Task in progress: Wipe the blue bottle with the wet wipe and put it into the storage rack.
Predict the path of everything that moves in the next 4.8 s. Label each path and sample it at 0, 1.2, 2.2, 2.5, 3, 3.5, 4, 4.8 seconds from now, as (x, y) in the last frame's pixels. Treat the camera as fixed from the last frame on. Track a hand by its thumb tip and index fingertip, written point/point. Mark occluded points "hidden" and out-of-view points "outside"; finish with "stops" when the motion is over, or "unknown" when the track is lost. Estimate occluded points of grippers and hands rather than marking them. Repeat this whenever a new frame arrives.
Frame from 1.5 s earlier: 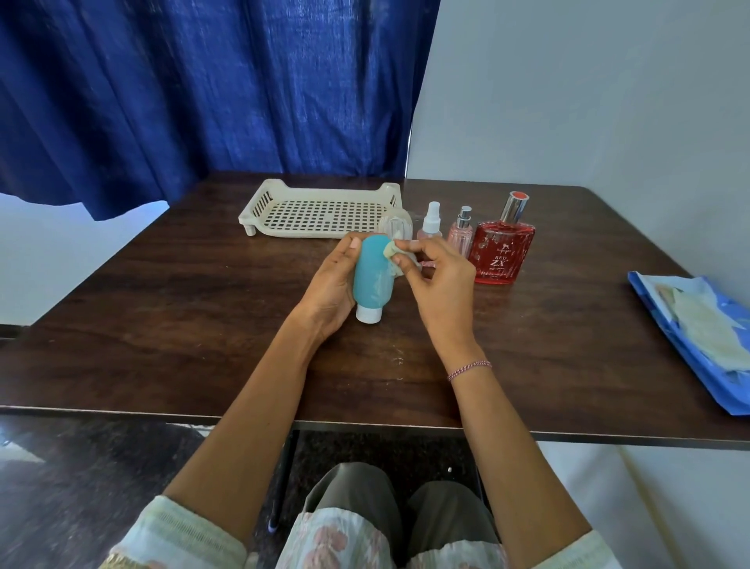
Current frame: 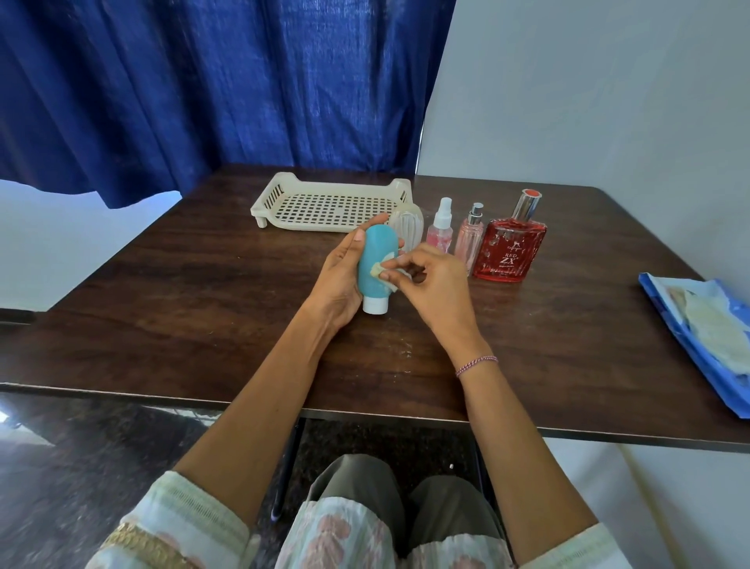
blue squeeze bottle: (377, 267) (352, 258) (352, 259) (341, 255) (352, 248) (352, 232) (348, 222) (340, 219)
crumpled wet wipe: (384, 271) (368, 274) (368, 275) (354, 293) (384, 252) (396, 243) (377, 255) (375, 298)
left hand: (363, 232)/(385, 219) (328, 224)/(350, 215) (331, 225)/(349, 219) (316, 225)/(328, 219) (344, 234)/(357, 235) (341, 227)/(353, 226) (334, 222)/(353, 212) (338, 225)/(336, 199)
right hand: (383, 271)/(388, 260) (376, 275)/(372, 264) (362, 274)/(362, 257) (351, 299)/(350, 286) (386, 261)/(385, 244) (396, 247)/(398, 229) (386, 254)/(380, 234) (386, 277)/(374, 274)

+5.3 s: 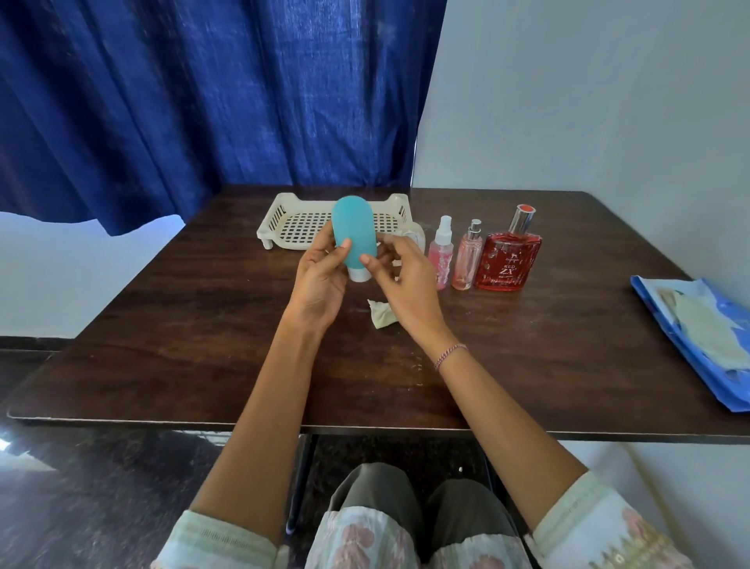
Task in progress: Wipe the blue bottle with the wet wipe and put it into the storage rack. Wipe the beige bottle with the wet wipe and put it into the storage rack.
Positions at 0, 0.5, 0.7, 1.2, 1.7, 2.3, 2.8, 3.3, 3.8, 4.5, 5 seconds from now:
blue squeeze bottle: (354, 236) (290, 194) (287, 195) (282, 212) stops
beige squeeze bottle: (414, 238) (414, 238) (414, 238) (414, 238) (414, 238) (414, 238) (414, 238) (406, 253) (387, 253) (371, 269) (368, 268)
left hand: (351, 242)/(353, 214) (283, 196)/(273, 186) (280, 194)/(270, 186) (276, 216)/(266, 211) (274, 204)/(249, 194) (280, 176)/(286, 178) (393, 198)/(393, 192) (395, 237)/(398, 222) (375, 234)/(375, 219) (362, 242)/(369, 240) (355, 240)/(361, 236)
right hand: (362, 255)/(373, 236) (292, 206)/(307, 202) (289, 206)/(305, 201) (286, 225)/(300, 219) (291, 230)/(306, 213) (326, 207)/(330, 174) (423, 196)/(420, 195) (415, 229)/(418, 224) (394, 224)/(390, 207) (378, 245)/(381, 217) (378, 329)/(371, 304)

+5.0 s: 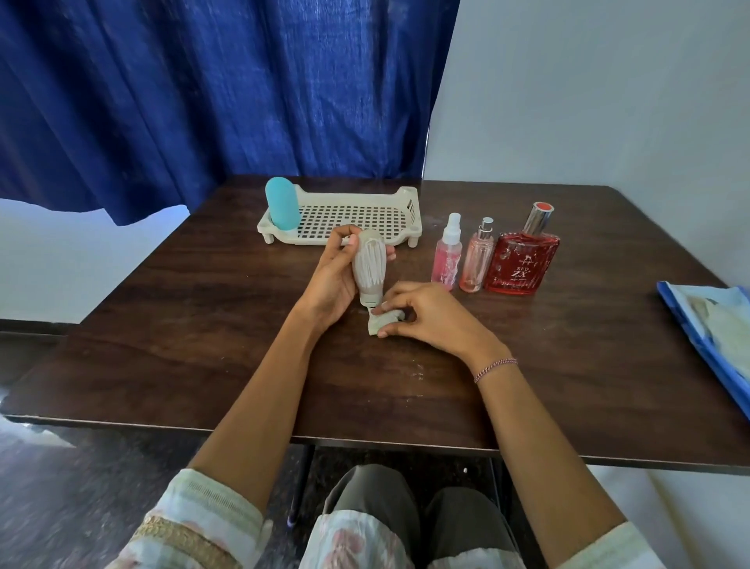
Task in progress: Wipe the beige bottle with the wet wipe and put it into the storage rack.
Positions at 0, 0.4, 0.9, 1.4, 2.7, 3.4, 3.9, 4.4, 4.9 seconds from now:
crumpled wet wipe: (383, 320) (400, 278) (390, 237) (385, 247) (381, 264) (369, 277) (369, 275) (364, 283) (373, 279)
left hand: (356, 237)/(363, 234) (356, 238)/(362, 230) (374, 246)/(377, 234) (374, 248)/(376, 238) (372, 240)/(384, 227) (365, 236)/(379, 225) (361, 234)/(376, 224) (349, 233)/(365, 224) (344, 232)/(360, 223)
right hand: (378, 333)/(371, 306) (393, 285)/(388, 262) (393, 238)/(393, 220) (387, 247)/(388, 233) (378, 273)/(381, 261) (371, 280)/(374, 274) (370, 279)/(373, 271) (367, 288)/(366, 277) (373, 281)/(373, 270)

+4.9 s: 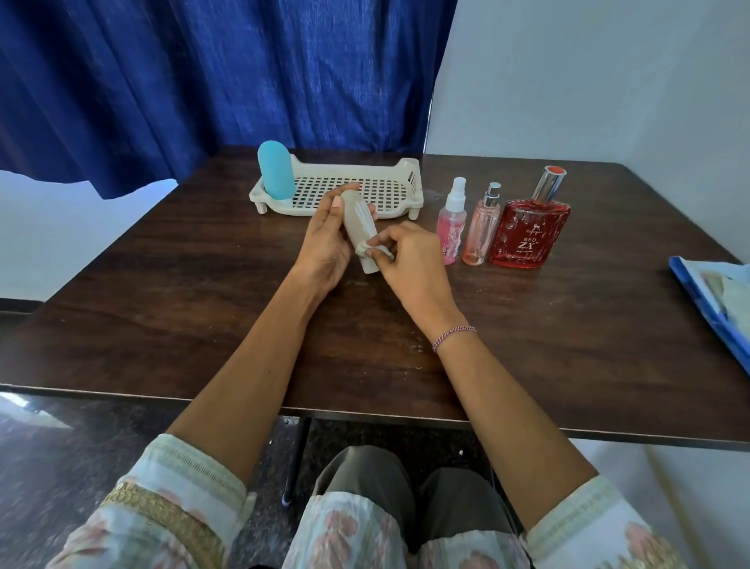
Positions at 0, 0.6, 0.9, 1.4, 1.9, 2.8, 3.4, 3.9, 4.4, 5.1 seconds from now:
beige squeeze bottle: (360, 230) (361, 230) (364, 227) (366, 227) (363, 229) (363, 233) (361, 233) (366, 235) (369, 239) (371, 240)
crumpled wet wipe: (371, 249) (374, 248) (365, 246) (362, 249) (364, 254) (375, 251) (371, 246) (356, 245) (370, 226) (372, 226)
left hand: (341, 196)/(358, 187) (342, 198)/(360, 186) (353, 199)/(367, 188) (354, 199)/(372, 188) (344, 199)/(366, 188) (343, 198)/(366, 190) (341, 197)/(365, 191) (349, 201)/(373, 193) (355, 201)/(378, 191) (358, 202)/(382, 193)
right hand: (371, 249)/(371, 238) (373, 250)/(375, 238) (367, 247)/(367, 234) (365, 249)/(365, 238) (364, 255)/(368, 242) (370, 250)/(374, 242) (370, 249)/(369, 234) (366, 244)/(364, 234) (381, 233)/(376, 217) (379, 229)/(380, 216)

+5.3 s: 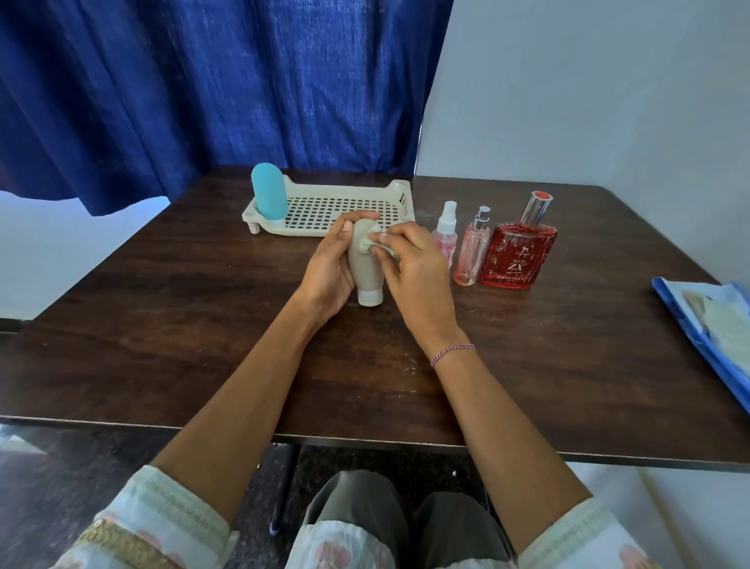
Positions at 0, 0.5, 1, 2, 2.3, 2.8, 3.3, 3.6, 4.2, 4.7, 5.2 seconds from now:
beige squeeze bottle: (367, 263) (373, 266) (374, 267) (366, 265) (360, 259) (357, 260) (351, 255) (346, 259) (346, 270) (347, 261) (353, 259)
crumpled wet wipe: (371, 244) (376, 233) (389, 234) (379, 257) (371, 284) (363, 280) (356, 286) (354, 288) (360, 275) (353, 286) (356, 274)
left hand: (354, 224)/(377, 217) (365, 231)/(380, 219) (365, 223)/(381, 222) (364, 221)/(369, 222) (349, 217)/(356, 218) (347, 219)/(358, 216) (342, 217)/(352, 217) (352, 223)/(347, 214) (330, 230)/(343, 214) (337, 225)/(352, 215) (336, 225)/(360, 218)
right hand: (378, 246)/(380, 236) (385, 238)/(387, 227) (395, 234)/(395, 222) (380, 258)/(384, 245) (368, 287)/(370, 271) (363, 282)/(360, 269) (357, 288)/(350, 274) (354, 289)/(348, 276) (358, 276)/(354, 261) (350, 287)/(343, 271) (358, 276)/(357, 260)

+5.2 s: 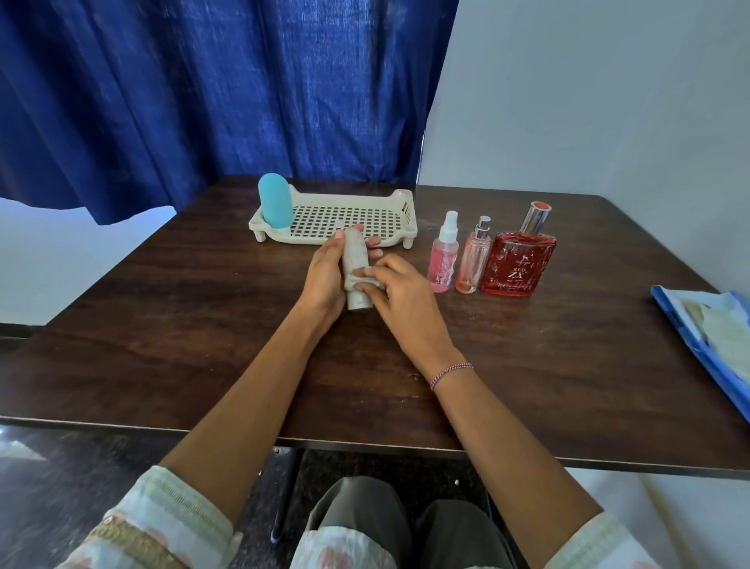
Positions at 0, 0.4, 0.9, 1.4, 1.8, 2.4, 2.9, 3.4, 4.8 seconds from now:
beige squeeze bottle: (356, 266) (358, 266) (363, 268) (368, 277) (371, 281) (372, 282) (375, 280) (374, 280) (365, 285)
crumpled wet wipe: (360, 282) (350, 289) (359, 284) (364, 276) (368, 271) (380, 256) (391, 247) (389, 246) (376, 258)
left hand: (340, 234)/(364, 227) (347, 235)/(369, 227) (358, 234)/(381, 227) (366, 239)/(391, 234) (374, 241)/(397, 235) (356, 229)/(402, 236) (371, 234)/(400, 252) (370, 235)/(396, 248) (355, 225)/(389, 251)
right hand: (361, 283)/(361, 267) (354, 289)/(355, 282) (356, 287)/(356, 271) (367, 276)/(368, 264) (372, 268)/(374, 260) (385, 256)/(386, 242) (397, 249)/(399, 232) (394, 250)/(396, 235) (380, 262)/(382, 246)

